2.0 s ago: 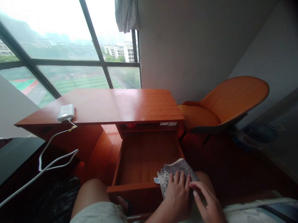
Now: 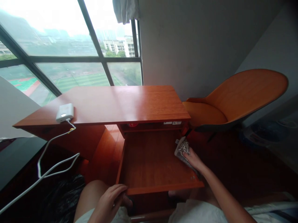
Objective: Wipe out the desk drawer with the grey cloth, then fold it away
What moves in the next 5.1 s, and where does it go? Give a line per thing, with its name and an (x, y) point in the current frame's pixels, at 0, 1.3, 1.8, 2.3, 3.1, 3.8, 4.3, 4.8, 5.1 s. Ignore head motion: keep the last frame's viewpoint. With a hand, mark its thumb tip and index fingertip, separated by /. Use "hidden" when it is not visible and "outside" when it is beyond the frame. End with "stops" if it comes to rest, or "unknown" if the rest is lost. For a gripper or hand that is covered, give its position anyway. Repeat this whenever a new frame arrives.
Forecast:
grey cloth: (183, 151) (194, 161) (190, 155) (186, 150) (185, 138) (198, 165) (201, 172) (198, 164) (179, 165)
wooden desk drawer: (157, 162) (157, 162) (157, 162) (157, 162) (157, 162) (157, 161) (157, 161) (155, 154) (153, 154)
left hand: (124, 194)/(128, 189) (124, 194)/(127, 189) (124, 195)/(127, 189) (124, 195)/(127, 189) (124, 195)/(128, 190) (122, 194)/(126, 188) (123, 190)/(127, 185) (127, 174)/(131, 171) (122, 171)/(125, 164)
right hand: (184, 152)/(184, 147) (190, 157)/(186, 163) unknown

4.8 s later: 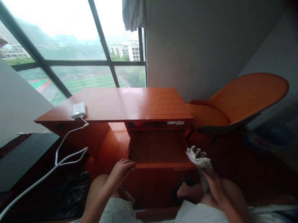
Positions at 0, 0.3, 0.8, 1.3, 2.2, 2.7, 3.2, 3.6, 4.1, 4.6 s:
grey cloth: (200, 162) (182, 161) (132, 162) (190, 158) (191, 166) (192, 171) (191, 165) (191, 164) (158, 167) hidden
left hand: (133, 168)/(137, 165) (130, 164)/(131, 158) (116, 167)/(118, 159) (125, 165)/(126, 163) (126, 166)/(126, 164) (125, 165)/(126, 163) (125, 165)/(126, 163) (125, 165)/(126, 163) (123, 164)/(126, 163) (117, 162)/(121, 162)
right hand: (204, 171)/(203, 164) (177, 173)/(173, 159) (119, 182)/(119, 164) (182, 168)/(186, 157) unknown

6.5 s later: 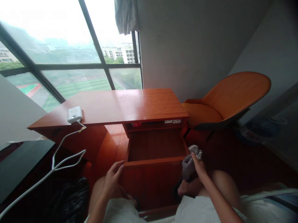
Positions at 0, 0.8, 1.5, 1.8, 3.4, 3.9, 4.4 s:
grey cloth: hidden (185, 161) (131, 168) (134, 168) hidden (123, 162) (125, 170)
left hand: (124, 166)/(125, 162) (123, 170)/(125, 166) (112, 173)/(118, 170) (113, 173)/(117, 169) unknown

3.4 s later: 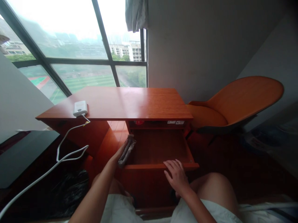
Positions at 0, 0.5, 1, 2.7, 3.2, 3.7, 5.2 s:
grey cloth: hidden (124, 158) (125, 166) hidden hidden hidden (186, 163)
wooden desk drawer: (159, 149) (159, 149) (160, 146) (166, 146) stops
right hand: (167, 170)/(163, 162) (168, 168)/(163, 162) (165, 162)/(161, 157) (161, 156)/(160, 154) (161, 156)/(159, 157) (162, 159)/(160, 154) unknown

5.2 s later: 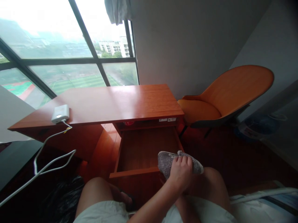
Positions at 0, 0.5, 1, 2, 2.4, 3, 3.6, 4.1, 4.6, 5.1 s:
grey cloth: (178, 162) (187, 166) (164, 167) (177, 144) (177, 138) (163, 139) (149, 140) (154, 161) (141, 169) (124, 180)
wooden desk drawer: (148, 152) (148, 152) (148, 152) (148, 152) (148, 152) (148, 152) (148, 152) (148, 152) (148, 141) (148, 134)
left hand: (193, 170)/(191, 160) (191, 171)/(194, 159) (156, 177)/(158, 165) (179, 143)/(174, 139) (183, 146)/(175, 133) unknown

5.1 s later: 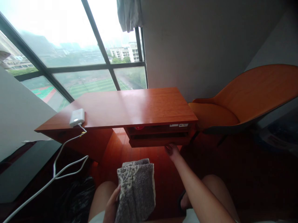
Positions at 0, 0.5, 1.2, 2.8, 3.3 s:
grey cloth: (136, 189) (148, 185) (161, 192) (157, 112) (158, 111)
wooden desk drawer: (159, 140) (158, 134) stops
left hand: (127, 185)/(131, 182) (141, 182)/(142, 174) (152, 183)/(156, 180) (163, 129)/(162, 114) (163, 150)/(168, 138)
right hand: (169, 142)/(168, 140) (160, 153)/(159, 149) (159, 168)/(161, 167) (175, 189)/(171, 185) (176, 190)/(172, 187)

